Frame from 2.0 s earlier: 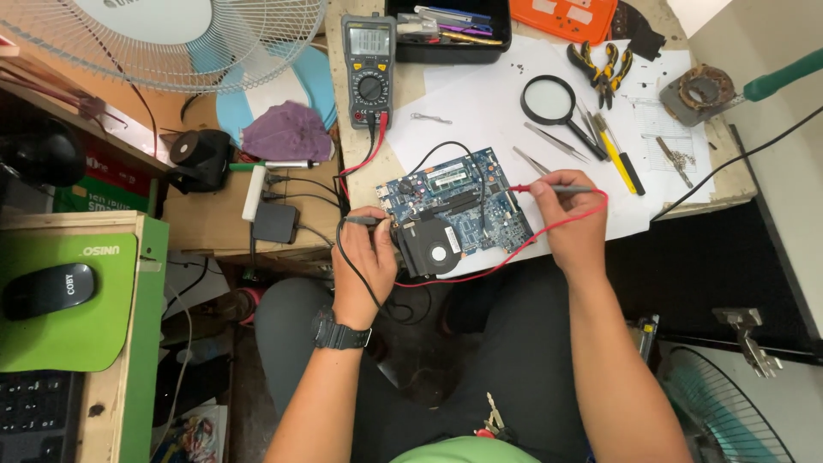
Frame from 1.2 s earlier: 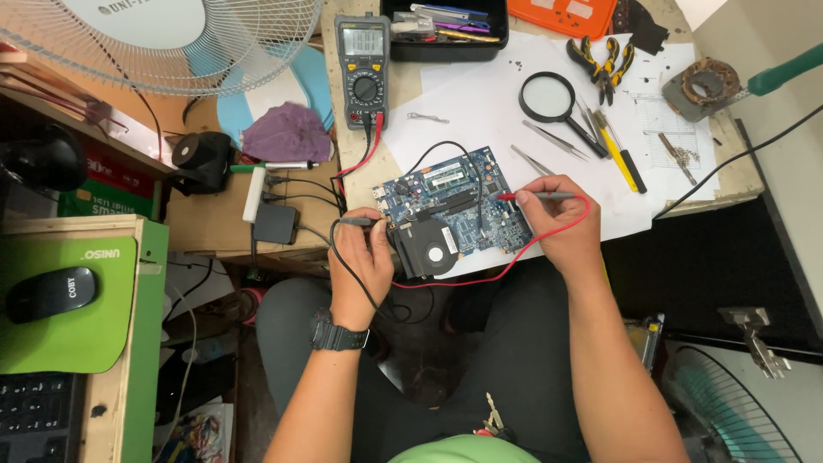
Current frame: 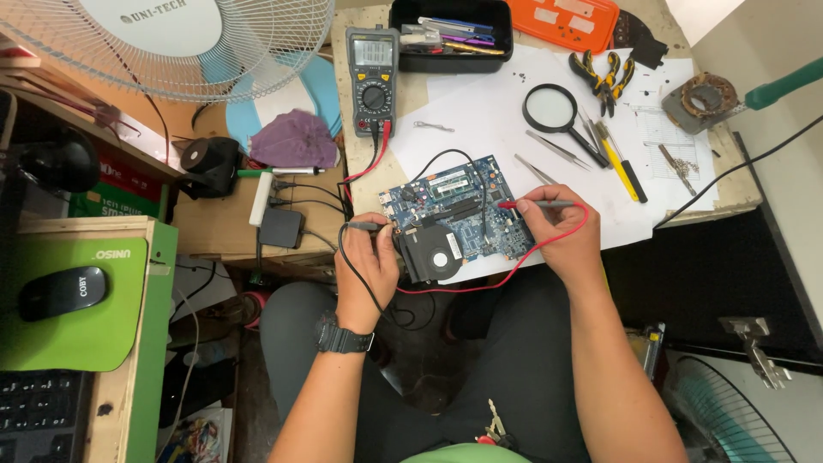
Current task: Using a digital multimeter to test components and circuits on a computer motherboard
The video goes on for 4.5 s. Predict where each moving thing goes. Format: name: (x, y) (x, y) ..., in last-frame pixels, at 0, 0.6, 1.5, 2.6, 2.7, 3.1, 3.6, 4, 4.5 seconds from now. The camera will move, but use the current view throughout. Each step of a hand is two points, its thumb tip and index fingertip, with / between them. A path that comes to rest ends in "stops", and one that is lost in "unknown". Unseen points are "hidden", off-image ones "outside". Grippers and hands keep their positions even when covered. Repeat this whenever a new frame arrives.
black-lead multimeter probe: (366, 226) (366, 226) (365, 225) (345, 183) (346, 182) (348, 184) stops
left hand: (382, 225)/(382, 221) (381, 224)/(382, 221) (381, 224)/(382, 220) (364, 185)/(368, 181) stops
right hand: (521, 204)/(528, 202) (522, 203)/(528, 201) (522, 203)/(528, 202) (536, 195)/(540, 196) (536, 196)/(540, 196) (533, 197)/(538, 197) (532, 196)/(536, 198) (532, 198)/(535, 198) (529, 203)/(533, 202)

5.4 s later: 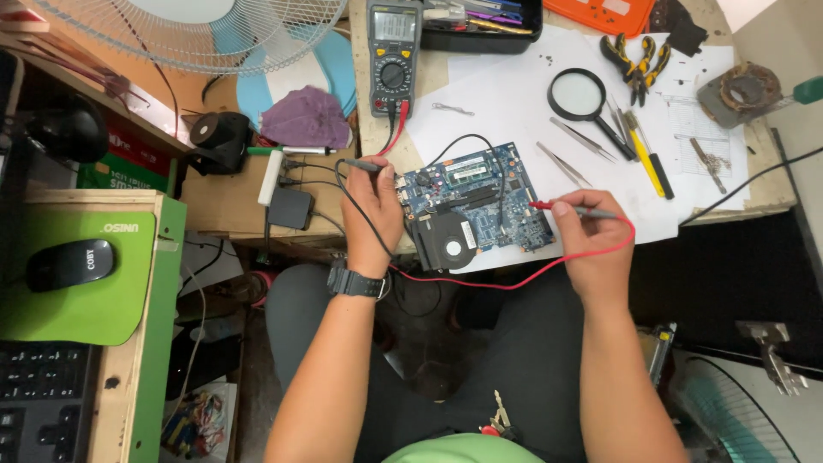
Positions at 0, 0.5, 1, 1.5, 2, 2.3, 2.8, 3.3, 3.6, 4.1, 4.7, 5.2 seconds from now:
red-tipped multimeter probe: (574, 210) (582, 229) (576, 235) (560, 238) (556, 227) (551, 228) (550, 227) (550, 227) (550, 227) (543, 224) (536, 234) (538, 247)
black-lead multimeter probe: (365, 166) (362, 153) (374, 128) (367, 158) (422, 232) (422, 235) (423, 233) (425, 232) stops
left hand: (384, 168)/(383, 163) (388, 157)/(388, 152) (389, 132)/(393, 128) (399, 162)/(395, 158) (442, 233)/(441, 226) (441, 232)/(442, 229) (443, 232)/(440, 228) stops
right hand: (558, 208)/(563, 206) (569, 219)/(570, 220) (564, 225)/(565, 226) (546, 228)/(548, 230) (541, 215)/(543, 221) (538, 214)/(539, 221) (538, 214)/(539, 222) (538, 214)/(538, 220) (534, 216)/(537, 220) (527, 219)/(536, 218) (520, 228)/(529, 229) (521, 237)/(529, 241)

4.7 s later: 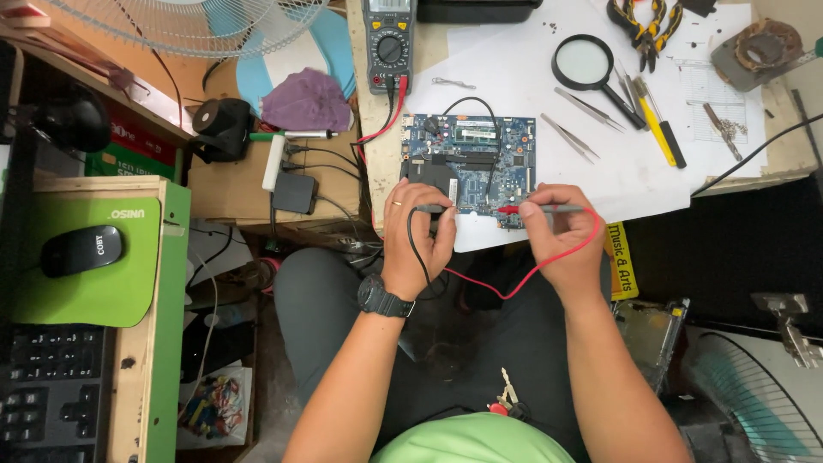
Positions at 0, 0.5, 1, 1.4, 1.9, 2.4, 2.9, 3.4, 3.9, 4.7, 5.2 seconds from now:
red-tipped multimeter probe: (541, 208) (544, 221) (547, 213) (543, 213) (537, 214) (532, 209) (528, 201) (559, 176) (579, 164) (564, 166) (567, 164)
right hand: (526, 203)/(535, 204) (526, 212)/(535, 216) (530, 207)/(540, 209) (529, 206)/(538, 207) (519, 208)/(528, 209) (514, 207)/(523, 206) (507, 204)/(519, 202) (547, 175)/(555, 170) (566, 162)/(571, 155) (553, 162)/(558, 158) (557, 162)/(561, 157)

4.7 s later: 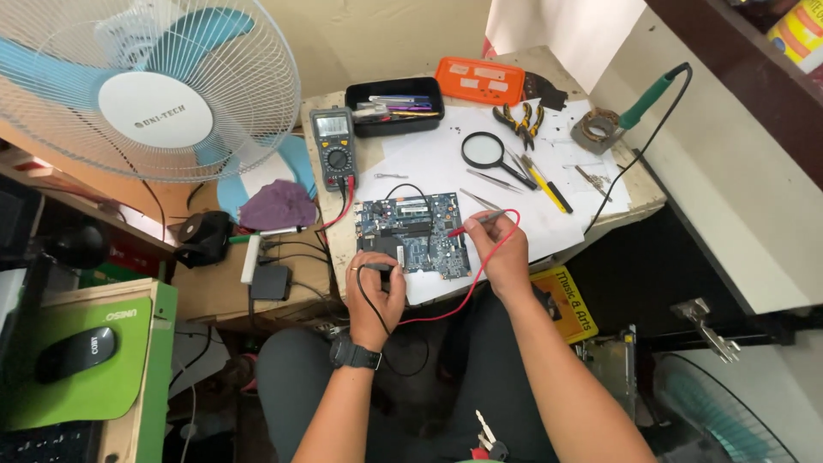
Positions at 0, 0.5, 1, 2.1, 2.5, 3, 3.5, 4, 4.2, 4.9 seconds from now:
red-tipped multimeter probe: (477, 223) (478, 221) (465, 236) (468, 238) (466, 242) (460, 268) (457, 268) stops
right hand: (468, 221)/(472, 217) (470, 220)/(473, 216) (456, 240)/(459, 235) (458, 239)/(462, 239) (454, 241)/(461, 242) (445, 265)/(450, 263) stops

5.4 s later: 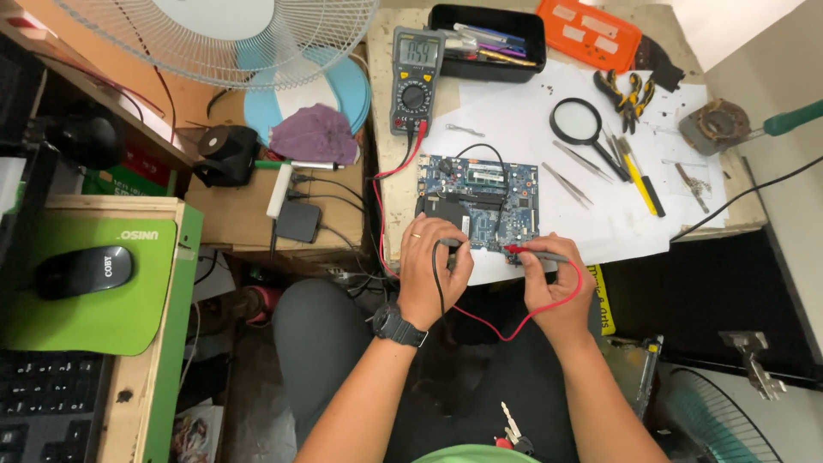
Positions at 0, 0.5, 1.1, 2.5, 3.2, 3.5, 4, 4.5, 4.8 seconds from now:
red-tipped multimeter probe: (536, 255) (537, 253) (535, 252) (523, 262) (519, 259) (511, 264) (515, 256) (522, 243) (524, 239)
right hand: (523, 250)/(530, 249) (524, 249)/(530, 247) (523, 248)/(529, 247) (508, 256)/(513, 256) (505, 255)/(511, 253) (495, 259)/(500, 257) (503, 252)/(506, 250) (508, 243)/(511, 241) (512, 239)/(515, 237)

